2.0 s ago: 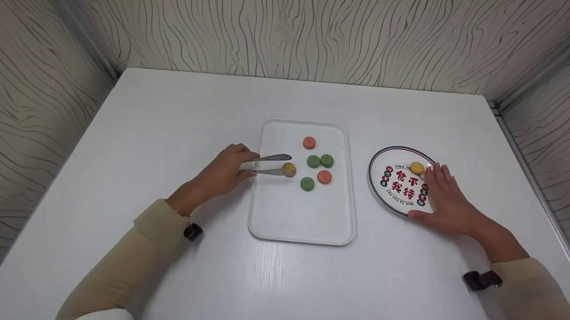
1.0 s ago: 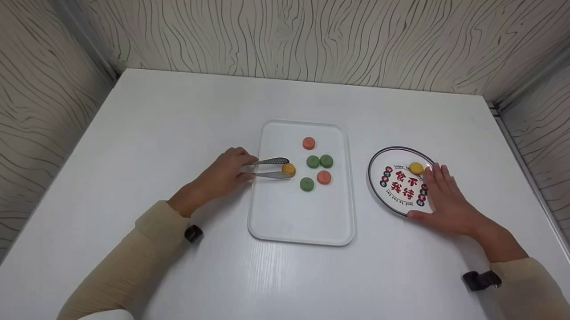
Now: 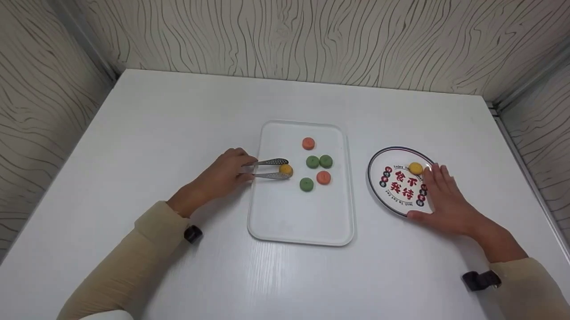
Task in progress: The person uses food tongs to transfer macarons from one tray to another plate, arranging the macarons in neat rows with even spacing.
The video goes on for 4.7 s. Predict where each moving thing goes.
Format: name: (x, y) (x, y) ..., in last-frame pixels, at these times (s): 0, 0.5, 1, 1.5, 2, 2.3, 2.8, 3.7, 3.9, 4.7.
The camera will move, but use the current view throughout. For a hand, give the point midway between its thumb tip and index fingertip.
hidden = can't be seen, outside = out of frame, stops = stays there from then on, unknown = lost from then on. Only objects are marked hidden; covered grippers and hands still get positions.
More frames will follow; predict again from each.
metal food tongs: (263, 169) (260, 169) (259, 169) (260, 168) (259, 167) (260, 167) (261, 165) (275, 156) (281, 154) (302, 150)
yellow macaron: (286, 170) (285, 170) (285, 170) (286, 169) (286, 169) (287, 168) (288, 167) (304, 157) (309, 156) (331, 153)
left hand: (262, 178) (260, 179) (260, 178) (260, 177) (260, 177) (260, 176) (261, 175) (275, 166) (281, 164) (301, 159)

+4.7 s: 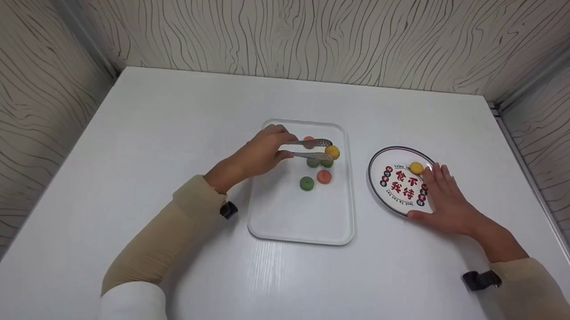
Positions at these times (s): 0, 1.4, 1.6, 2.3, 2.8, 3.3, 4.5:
metal food tongs: (303, 148) (343, 144) (348, 144) (365, 148) (375, 152) (377, 153) (378, 158)
yellow macaron: (332, 152) (373, 148) (378, 149) (393, 153) (402, 157) (403, 159) (403, 164)
left hand: (302, 158) (342, 154) (347, 153) (364, 157) (375, 160) (378, 162) (379, 165)

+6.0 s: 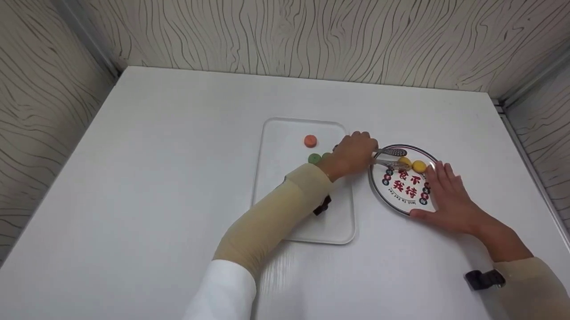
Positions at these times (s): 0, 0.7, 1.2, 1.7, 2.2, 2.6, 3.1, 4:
metal food tongs: (380, 156) (376, 152) (360, 141) (345, 135) (325, 131) (310, 131) (294, 133) (284, 137)
left hand: (381, 164) (376, 160) (361, 149) (345, 144) (326, 142) (311, 142) (295, 143) (286, 146)

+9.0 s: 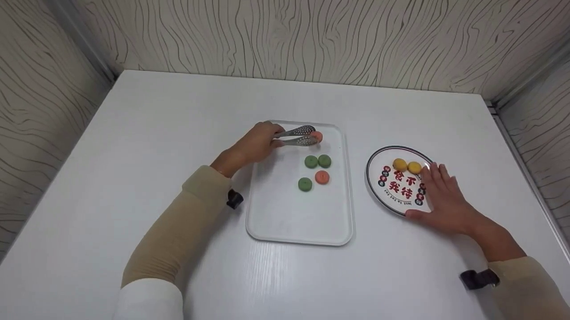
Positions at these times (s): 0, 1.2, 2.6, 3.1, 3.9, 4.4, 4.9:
metal food tongs: (290, 137) (307, 135) (334, 141) (349, 147) (362, 154) stops
pink macaron: (315, 137) (334, 136) (362, 144) (376, 151) (387, 160) stops
left hand: (292, 147) (309, 145) (334, 150) (348, 155) (361, 162) stops

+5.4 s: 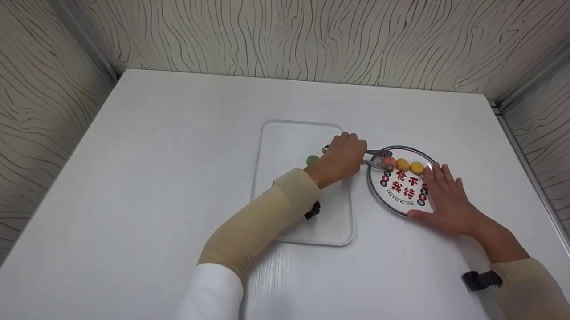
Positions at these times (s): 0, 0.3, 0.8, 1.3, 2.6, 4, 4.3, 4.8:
metal food tongs: (368, 157) (369, 158) (372, 159) (373, 158) (368, 144) (333, 147) (325, 149) (315, 154)
left hand: (368, 165) (369, 165) (371, 165) (372, 164) (366, 152) (332, 157) (324, 159) (314, 163)

